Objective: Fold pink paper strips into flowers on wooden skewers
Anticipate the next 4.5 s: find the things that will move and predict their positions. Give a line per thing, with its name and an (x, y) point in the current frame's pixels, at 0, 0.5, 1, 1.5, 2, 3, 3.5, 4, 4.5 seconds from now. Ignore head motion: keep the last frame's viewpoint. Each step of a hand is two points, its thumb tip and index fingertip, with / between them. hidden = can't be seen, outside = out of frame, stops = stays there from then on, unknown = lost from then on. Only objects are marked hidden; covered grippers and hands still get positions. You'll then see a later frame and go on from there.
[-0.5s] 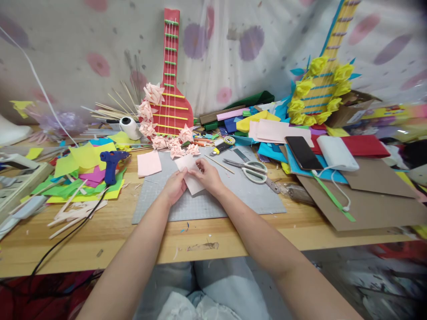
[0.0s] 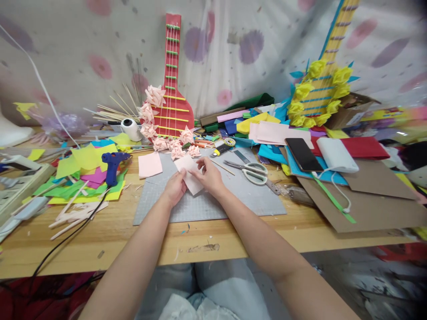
left hand: (187, 168)/(193, 166) (180, 164)/(186, 162) (188, 170)/(186, 165) (193, 174)/(192, 166) (190, 172)/(188, 166) (192, 177)/(192, 169) (193, 176)/(192, 169) (190, 175)/(190, 171) (190, 172)/(192, 174)
right hand: (192, 170)/(196, 164) (193, 171)/(194, 166) (194, 173)/(195, 170) (191, 179)/(191, 173) (196, 173)/(196, 168) (196, 175)/(198, 173) (198, 172)/(198, 169) (199, 174)/(197, 173) (203, 172)/(197, 173)

